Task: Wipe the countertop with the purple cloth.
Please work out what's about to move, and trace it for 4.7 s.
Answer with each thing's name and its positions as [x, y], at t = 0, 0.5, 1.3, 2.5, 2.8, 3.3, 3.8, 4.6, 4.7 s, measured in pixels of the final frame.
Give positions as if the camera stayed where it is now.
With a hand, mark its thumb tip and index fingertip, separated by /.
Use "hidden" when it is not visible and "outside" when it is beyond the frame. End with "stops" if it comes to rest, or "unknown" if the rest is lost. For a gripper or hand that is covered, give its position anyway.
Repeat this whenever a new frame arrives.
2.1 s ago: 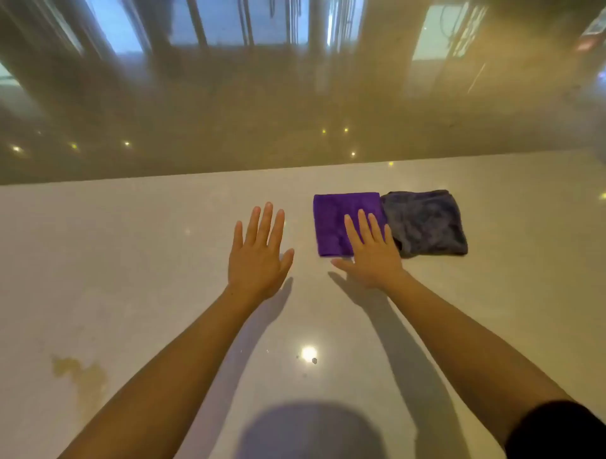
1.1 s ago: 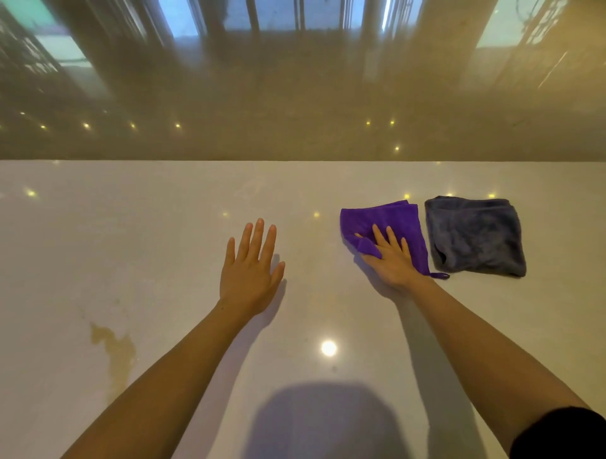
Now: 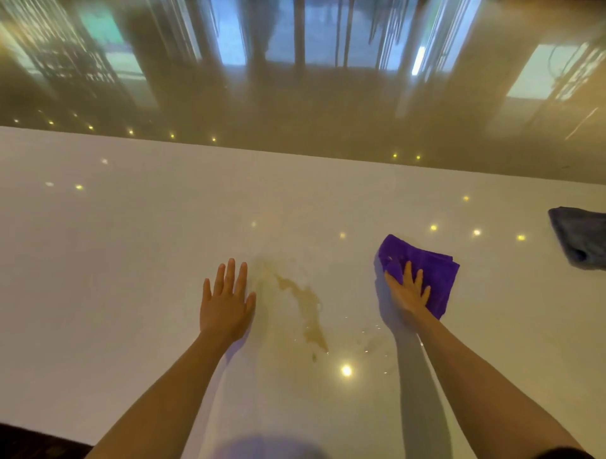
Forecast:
purple cloth: [419, 274] [325, 255] [307, 299] [449, 356] [371, 344] [308, 342] [420, 361] [508, 333] [507, 317]
left hand: [252, 289]/[239, 260] [230, 314]/[223, 287] [239, 318]/[228, 294] [249, 334]/[239, 307] [248, 334]/[240, 306] [248, 334]/[242, 310] [300, 335]/[285, 309] [514, 319]/[501, 323] [531, 318]/[514, 297]
right hand: [380, 272]/[399, 260] [291, 259]/[312, 246] [294, 335]/[285, 311] [397, 348]/[432, 334] [327, 345]/[347, 322] [285, 385]/[284, 352] [412, 404]/[400, 369] [502, 353]/[488, 326] [481, 354]/[477, 314]

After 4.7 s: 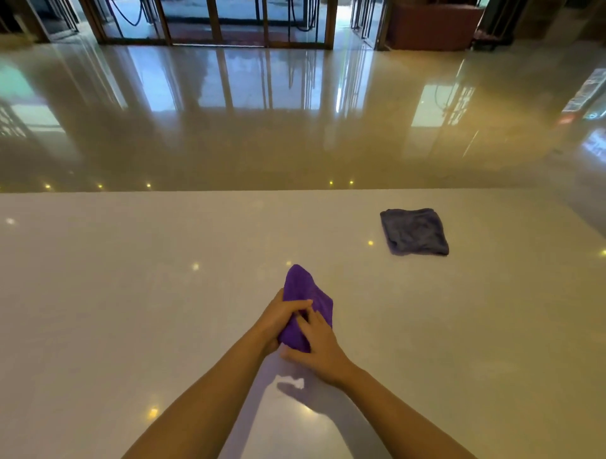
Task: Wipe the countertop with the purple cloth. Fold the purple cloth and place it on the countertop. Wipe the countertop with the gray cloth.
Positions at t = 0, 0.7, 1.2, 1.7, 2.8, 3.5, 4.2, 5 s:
purple cloth: [306, 307] [345, 237] [356, 229] stops
gray cloth: [414, 232] [414, 232] [414, 232] [414, 234] [416, 261] [344, 279] [225, 281] [154, 325]
left hand: [313, 303]/[310, 288] [338, 231]/[344, 207] [345, 217]/[352, 205] [334, 225]/[325, 209] [321, 253]/[303, 234] [198, 300]/[188, 273] [99, 330]/[90, 303] [88, 347]/[77, 328]
right hand: [278, 342]/[284, 309] [362, 240]/[367, 217] [375, 218]/[370, 209] [391, 256]/[398, 219] [406, 268]/[419, 258] [314, 282]/[334, 274] [192, 293]/[206, 277] [160, 354]/[156, 334]

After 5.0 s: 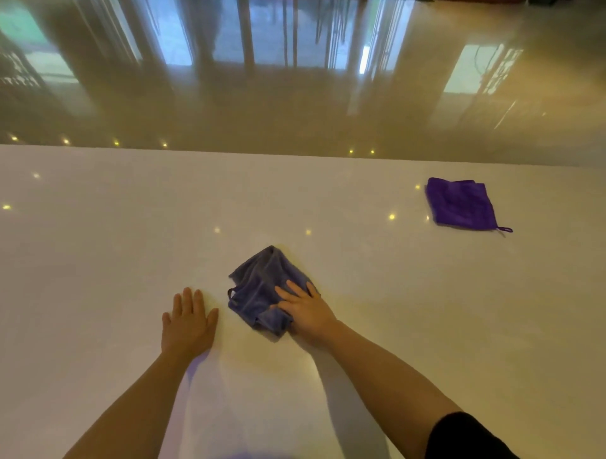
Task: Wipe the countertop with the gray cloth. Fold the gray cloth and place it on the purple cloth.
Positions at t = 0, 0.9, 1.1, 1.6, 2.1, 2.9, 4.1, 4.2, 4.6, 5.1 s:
gray cloth: [268, 291] [435, 295] [449, 296] [395, 325] [273, 362] [443, 347] hidden hidden [544, 201] [524, 207]
left hand: [212, 307]/[195, 288] [231, 325]/[213, 302] [228, 326]/[213, 304] [227, 329]/[214, 303] [225, 331]/[217, 306] [272, 326]/[262, 303] unknown
right hand: [282, 319]/[272, 299] [440, 321]/[435, 299] [445, 319]/[445, 305] [378, 339]/[384, 316] [261, 392]/[257, 363] [446, 376]/[440, 344] [580, 261]/[584, 241] [566, 251]/[576, 230] [559, 211]/[553, 196] [541, 219]/[545, 189]

